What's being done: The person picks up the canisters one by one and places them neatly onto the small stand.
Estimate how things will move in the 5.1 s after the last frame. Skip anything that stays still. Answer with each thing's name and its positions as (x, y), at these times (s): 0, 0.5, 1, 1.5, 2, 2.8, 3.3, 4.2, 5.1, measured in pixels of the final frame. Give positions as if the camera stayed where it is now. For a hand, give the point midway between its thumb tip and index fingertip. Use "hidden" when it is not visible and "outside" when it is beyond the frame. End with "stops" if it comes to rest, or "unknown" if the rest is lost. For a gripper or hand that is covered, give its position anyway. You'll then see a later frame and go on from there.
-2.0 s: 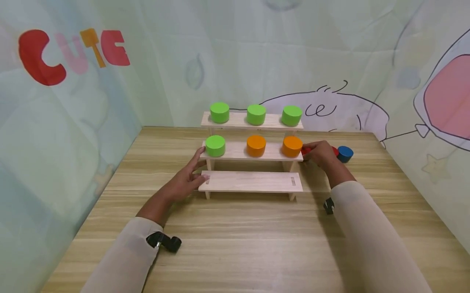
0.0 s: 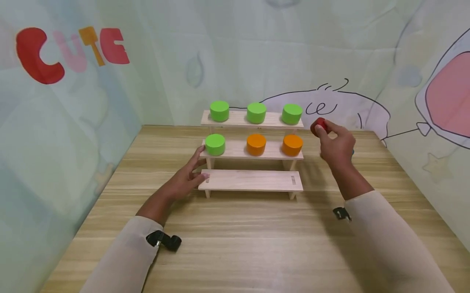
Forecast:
red round canister: (319, 127) (320, 116) (301, 115) (272, 119) (247, 131) (216, 158) (215, 171) (214, 175) (214, 175)
right hand: (311, 122) (312, 113) (293, 114) (262, 119) (237, 132) (207, 159) (203, 171) (203, 175) (214, 174)

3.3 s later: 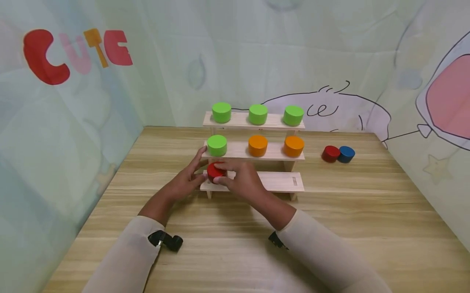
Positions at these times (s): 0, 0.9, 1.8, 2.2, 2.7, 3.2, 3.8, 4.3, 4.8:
right hand: (205, 171) (205, 176) (216, 175) (226, 177) (249, 169) (274, 161) (306, 143) (315, 139) (316, 141)

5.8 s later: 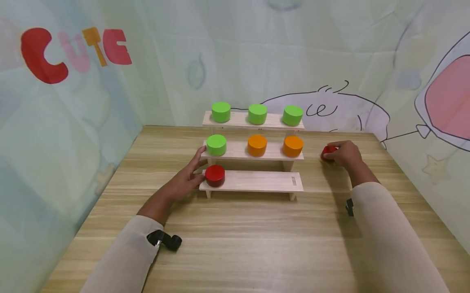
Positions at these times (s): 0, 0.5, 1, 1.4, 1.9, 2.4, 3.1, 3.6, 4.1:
red round canister: (330, 153) (330, 152) (327, 150) (326, 148) (324, 141) (322, 132) (304, 136) (278, 148) (262, 161)
right hand: (317, 150) (317, 152) (313, 148) (311, 144) (310, 136) (305, 131) (288, 137) (266, 149) (249, 163)

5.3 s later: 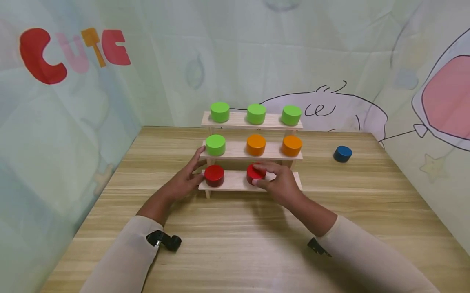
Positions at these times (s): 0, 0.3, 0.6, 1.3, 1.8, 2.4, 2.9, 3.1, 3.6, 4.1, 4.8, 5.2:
right hand: (244, 172) (245, 174) (246, 174) (256, 173) (272, 171) (299, 162) (313, 156) (317, 155) (324, 151) (334, 149) stops

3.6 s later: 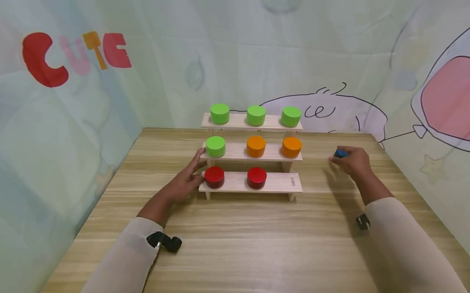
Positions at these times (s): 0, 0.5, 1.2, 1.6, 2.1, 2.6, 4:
blue round canister: (342, 154) (342, 154) (342, 154) (341, 154) (341, 154) (344, 146) (325, 153)
right hand: (324, 152) (334, 150) (332, 152) (331, 152) (329, 151) (332, 142) (314, 152)

